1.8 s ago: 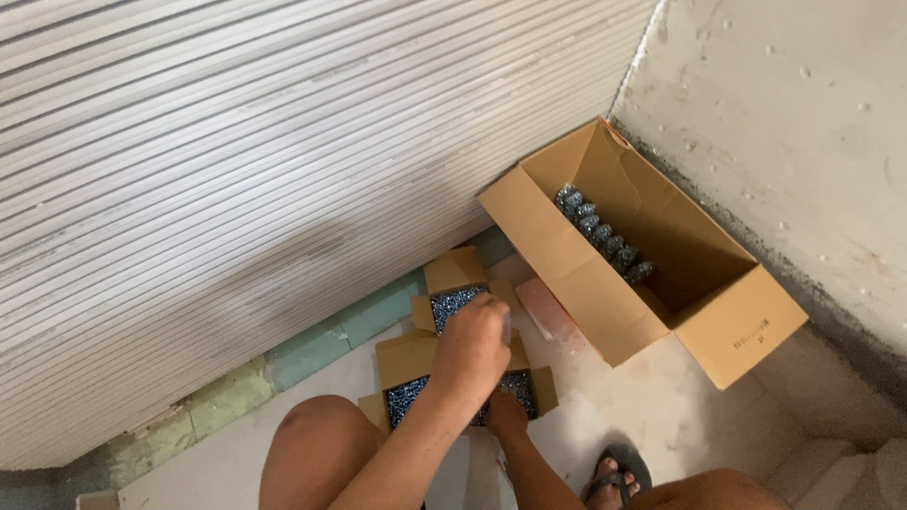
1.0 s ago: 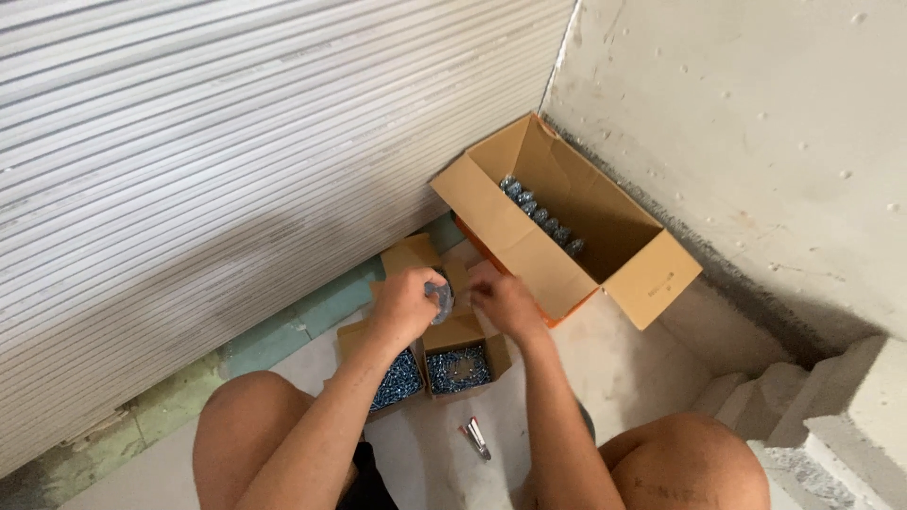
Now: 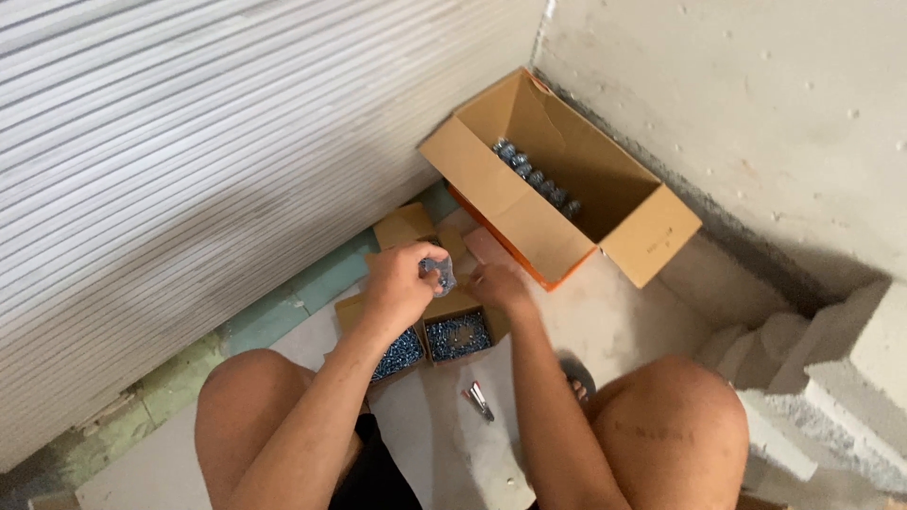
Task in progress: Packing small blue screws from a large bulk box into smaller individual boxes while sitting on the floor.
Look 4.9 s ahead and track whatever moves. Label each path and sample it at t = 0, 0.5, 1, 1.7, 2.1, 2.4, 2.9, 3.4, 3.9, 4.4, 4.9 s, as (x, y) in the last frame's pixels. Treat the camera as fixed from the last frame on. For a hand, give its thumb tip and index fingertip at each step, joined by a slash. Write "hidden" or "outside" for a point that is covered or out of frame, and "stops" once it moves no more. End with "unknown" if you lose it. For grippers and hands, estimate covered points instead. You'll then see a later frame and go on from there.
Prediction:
small clear plastic bag of screws: (441, 275) (458, 273) (450, 273) (429, 275) (431, 277) (470, 292) (465, 283) (442, 276) (466, 271) (459, 272) (457, 267)
left hand: (435, 277)/(445, 257) (453, 273)/(467, 257) (443, 275)/(458, 257) (419, 271)/(433, 257) (419, 274)/(436, 256) (460, 281)/(477, 268) (467, 281)/(479, 268) (435, 275)/(445, 261) (457, 269)/(470, 258) (452, 271)/(463, 257) (452, 269)/(462, 250)
right hand: (467, 281)/(472, 282) (447, 354)/(449, 355) (438, 327)/(435, 337) (431, 321)/(436, 333) (462, 315)/(464, 318) (500, 268)/(496, 262) (478, 281)/(483, 253) (484, 281)/(485, 282) (428, 354)/(437, 348) (437, 364)/(439, 363) (469, 316)/(469, 317)

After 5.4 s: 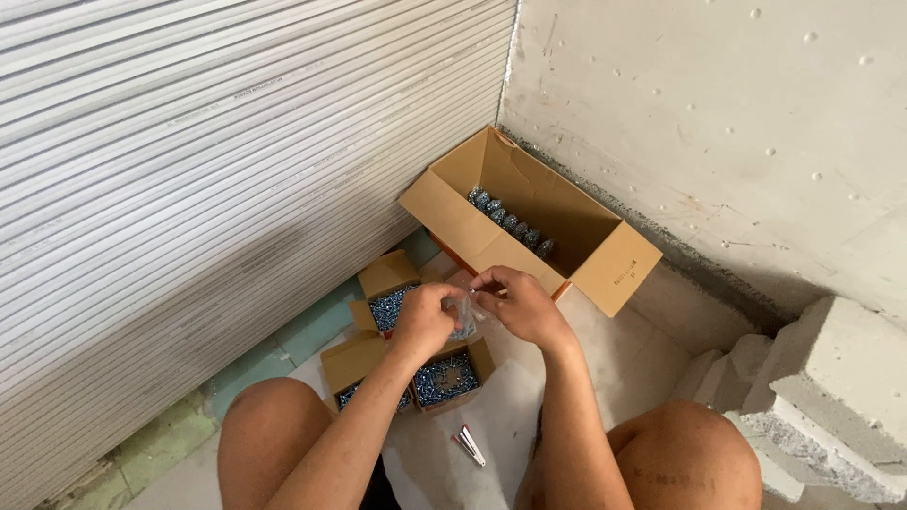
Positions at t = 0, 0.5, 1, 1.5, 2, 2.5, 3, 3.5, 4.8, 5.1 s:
small clear plastic bag of screws: (461, 316) (463, 310) (449, 305) (454, 300) (449, 308) (432, 297) (439, 309) (445, 312) (424, 302) (435, 298)
left hand: (454, 311)/(466, 299) (457, 307)/(467, 292) (451, 303)/(461, 288) (443, 300)/(453, 288) (440, 317)/(430, 304) (423, 311)/(431, 298) (435, 313)/(439, 293) (442, 313)/(443, 297) (416, 312)/(426, 299) (424, 305)/(434, 295)
right hand: (474, 296)/(470, 289) (473, 279)/(465, 273) (444, 335)/(448, 342) (408, 357)/(412, 364) (397, 359)/(400, 368) (436, 357)/(447, 363) (464, 286)/(462, 279) (447, 293)/(457, 289) (459, 266)/(456, 272) (419, 347)/(436, 338)

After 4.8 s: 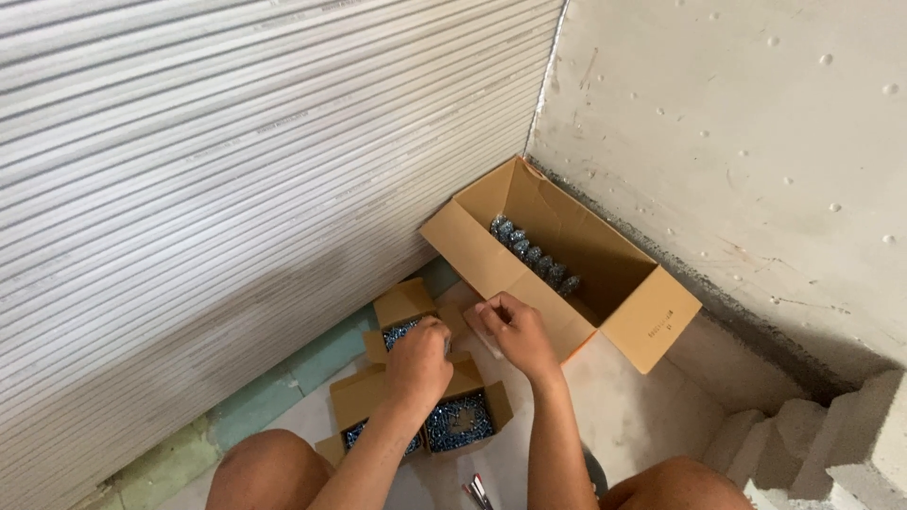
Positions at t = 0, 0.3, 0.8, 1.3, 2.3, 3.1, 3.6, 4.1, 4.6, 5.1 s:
small clear plastic bag of screws: (446, 346) (457, 341) (476, 345) (462, 344) (473, 366) (464, 358) (435, 373) (449, 369) (445, 372) (438, 376)
left hand: (438, 357)/(448, 343) (446, 349)/(457, 339) (465, 345)/(477, 333) (455, 340)/(466, 330) (474, 367)/(478, 354) (457, 365)/(467, 355) (429, 371)/(441, 355) (441, 366)/(454, 359) (435, 369)/(450, 361) (431, 380)/(442, 359)
right hand: (485, 309)/(481, 314) (435, 385)/(454, 374) (434, 427)/(439, 430) (444, 427)/(448, 432) (486, 350)/(487, 344) (473, 355)/(482, 341) (469, 377)/(470, 379) unknown

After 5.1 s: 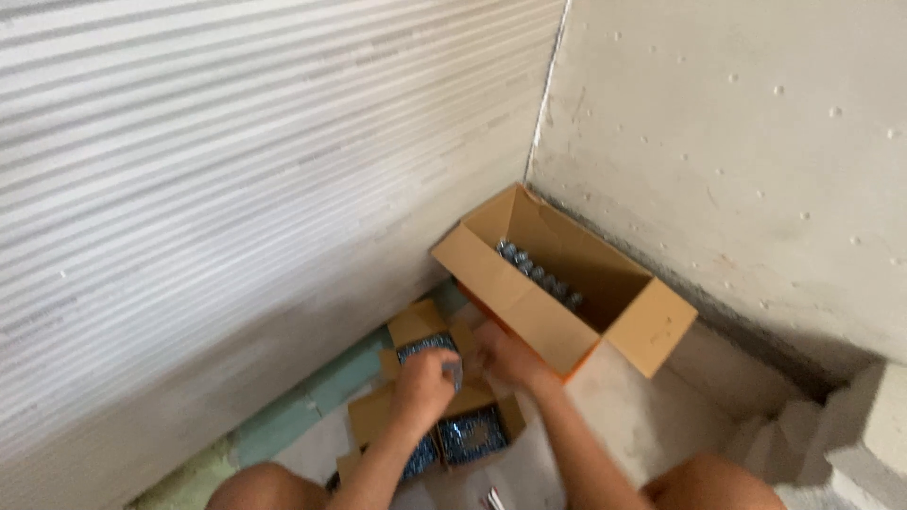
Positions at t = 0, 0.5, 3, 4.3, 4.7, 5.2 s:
small clear plastic bag of screws: (453, 374) (480, 383) (493, 359) (488, 365) (483, 352) (471, 348)
left hand: (447, 378)/(457, 359) (480, 378)/(484, 361) (487, 353)/(498, 342) (489, 362)/(491, 356) (481, 354)/(486, 350) (464, 353)/(470, 338)

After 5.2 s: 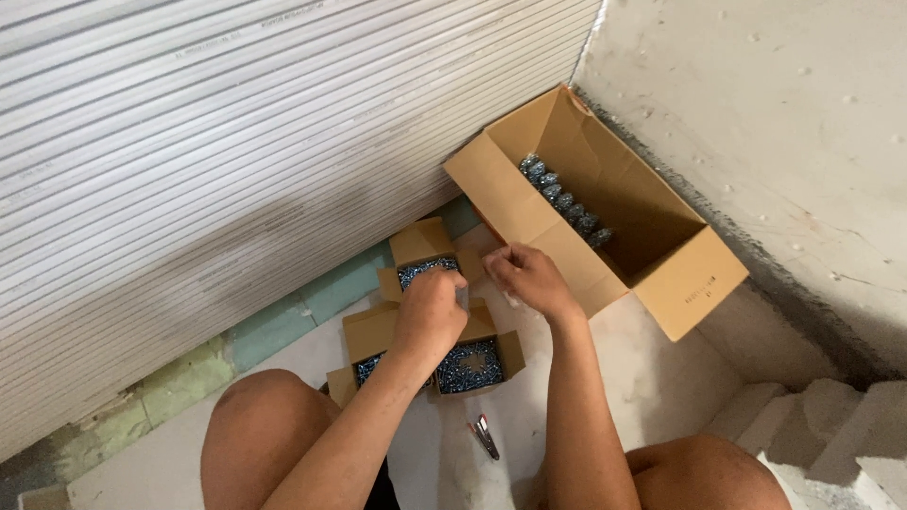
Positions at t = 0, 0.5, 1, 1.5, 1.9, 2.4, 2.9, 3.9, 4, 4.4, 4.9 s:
small clear plastic bag of screws: (463, 297) (461, 294) (483, 299) (480, 309) (461, 305) (487, 305) (460, 309) (464, 318) (465, 316) (469, 310) (486, 323)
left hand: (454, 302)/(464, 285) (449, 296)/(463, 283) (473, 294)/(488, 285) (472, 300)/(488, 296) (455, 301)/(468, 287) (477, 297)/(492, 286) (452, 310)/(464, 295) (462, 313)/(473, 299) (459, 310)/(470, 297) (461, 309)/(476, 297) (478, 315)/(492, 303)
right hand: (492, 266)/(493, 276) (451, 385)/(454, 373) (441, 382)/(442, 386) (444, 386)/(448, 382) (467, 379)/(469, 376) (469, 376)/(466, 379) (470, 355)/(473, 359) (484, 293)/(476, 279) (491, 285)/(486, 273) (467, 341)/(472, 332) (450, 385)/(446, 381)

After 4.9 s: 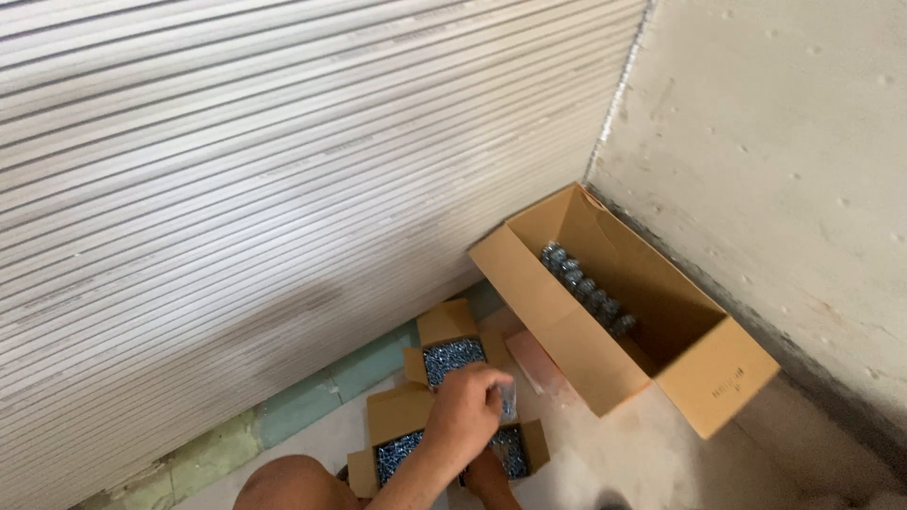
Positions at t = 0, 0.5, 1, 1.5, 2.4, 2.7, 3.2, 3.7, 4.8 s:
small clear plastic bag of screws: (506, 399) (473, 396) (475, 398) (495, 420) (481, 404) (478, 396) (500, 404) (513, 416) (501, 420)
left hand: (498, 392)/(512, 380) (465, 391)/(480, 377) (466, 393)/(475, 373) (492, 403)/(496, 398) (480, 396)/(486, 387) (477, 390)/(481, 378) (495, 396)/(507, 384) (505, 408)/(520, 399) (497, 422)/(505, 402)
right hand: (474, 470)/(471, 466) (471, 464)/(469, 465) (499, 411)/(498, 399) (497, 399)/(487, 384) (486, 385)/(477, 369) (487, 368)/(479, 357) (490, 434)/(494, 439) (486, 453)/(484, 458) (517, 411)/(510, 383)

